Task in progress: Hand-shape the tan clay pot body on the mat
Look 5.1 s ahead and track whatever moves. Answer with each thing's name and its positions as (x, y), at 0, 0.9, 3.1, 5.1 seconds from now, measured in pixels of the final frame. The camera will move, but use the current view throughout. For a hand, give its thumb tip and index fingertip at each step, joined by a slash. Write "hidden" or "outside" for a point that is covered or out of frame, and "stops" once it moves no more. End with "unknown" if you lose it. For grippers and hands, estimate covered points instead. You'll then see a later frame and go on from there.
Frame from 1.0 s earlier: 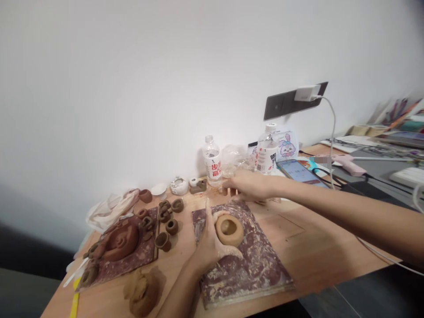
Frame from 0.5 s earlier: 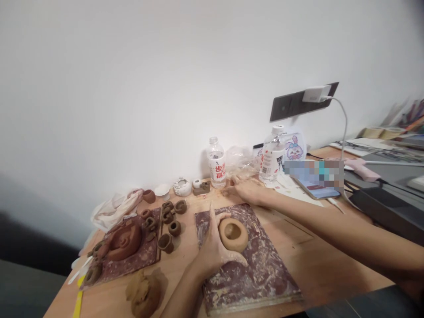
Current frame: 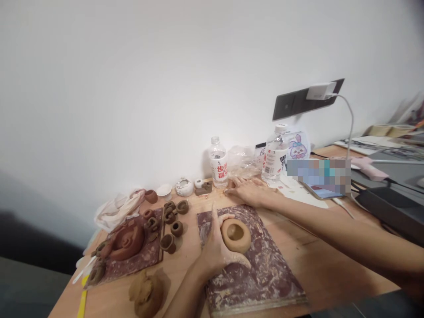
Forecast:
right hand: (231, 194)/(227, 194) (240, 229)/(214, 218) (246, 204)/(232, 210) (243, 221)/(234, 226)

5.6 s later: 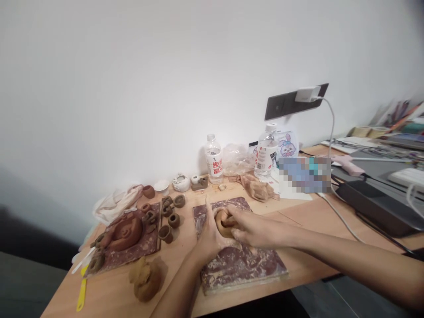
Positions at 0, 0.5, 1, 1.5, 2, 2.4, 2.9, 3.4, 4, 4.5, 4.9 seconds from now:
right hand: (236, 235)/(228, 228) (237, 240)/(225, 231) (243, 222)/(229, 223) (241, 222)/(227, 223) (244, 222)/(231, 223) (233, 217)/(229, 224) (239, 220)/(236, 208) (224, 225)/(225, 215) (242, 217)/(234, 213) (238, 211)/(229, 191) unknown

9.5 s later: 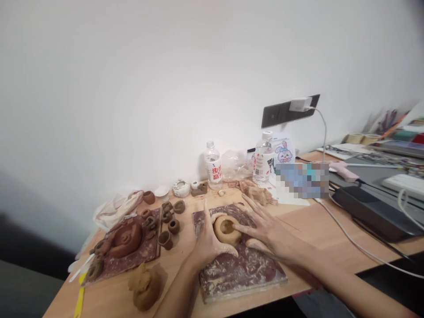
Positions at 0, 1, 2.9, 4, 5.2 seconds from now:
left hand: (241, 253)/(204, 198) (242, 253)/(204, 198) (241, 252)/(212, 200) (235, 247)/(198, 202) (230, 230)/(204, 198)
right hand: (245, 241)/(230, 227) (241, 241)/(226, 221) (223, 220)/(226, 231) (244, 232)/(249, 200) (229, 258)/(233, 197)

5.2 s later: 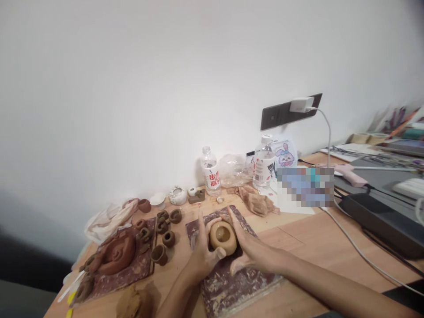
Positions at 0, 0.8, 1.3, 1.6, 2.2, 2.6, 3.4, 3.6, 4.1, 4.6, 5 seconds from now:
left hand: (228, 249)/(201, 208) (208, 233)/(198, 208) (209, 232)/(197, 207) (235, 264)/(199, 209) (236, 259)/(202, 207) stops
right hand: (228, 278)/(232, 208) (231, 204)/(218, 200) (231, 203)/(218, 200) (233, 204)/(217, 197) (256, 245)/(230, 239) (241, 252)/(222, 245) (242, 252)/(222, 242) (242, 244)/(224, 238) (235, 247)/(223, 241) (254, 236)/(225, 227) (236, 241)/(214, 237)

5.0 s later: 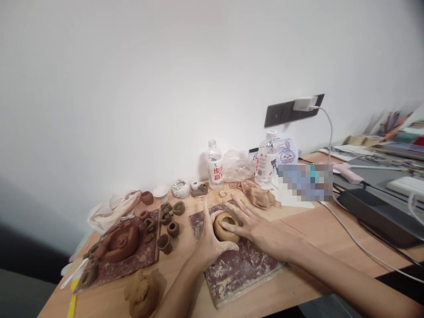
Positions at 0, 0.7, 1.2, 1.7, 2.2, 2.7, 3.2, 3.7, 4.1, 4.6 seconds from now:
left hand: (240, 246)/(205, 199) (239, 246)/(205, 198) (239, 245)/(205, 198) (237, 244)/(205, 198) (239, 245)/(206, 198) (241, 248)/(205, 199) (240, 244)/(204, 199) (205, 217)/(201, 198) stops
right hand: (239, 230)/(218, 226) (246, 225)/(224, 220) (259, 228)/(231, 221) (258, 244)/(237, 224) (250, 219)/(231, 206) (230, 194)/(221, 193) unknown

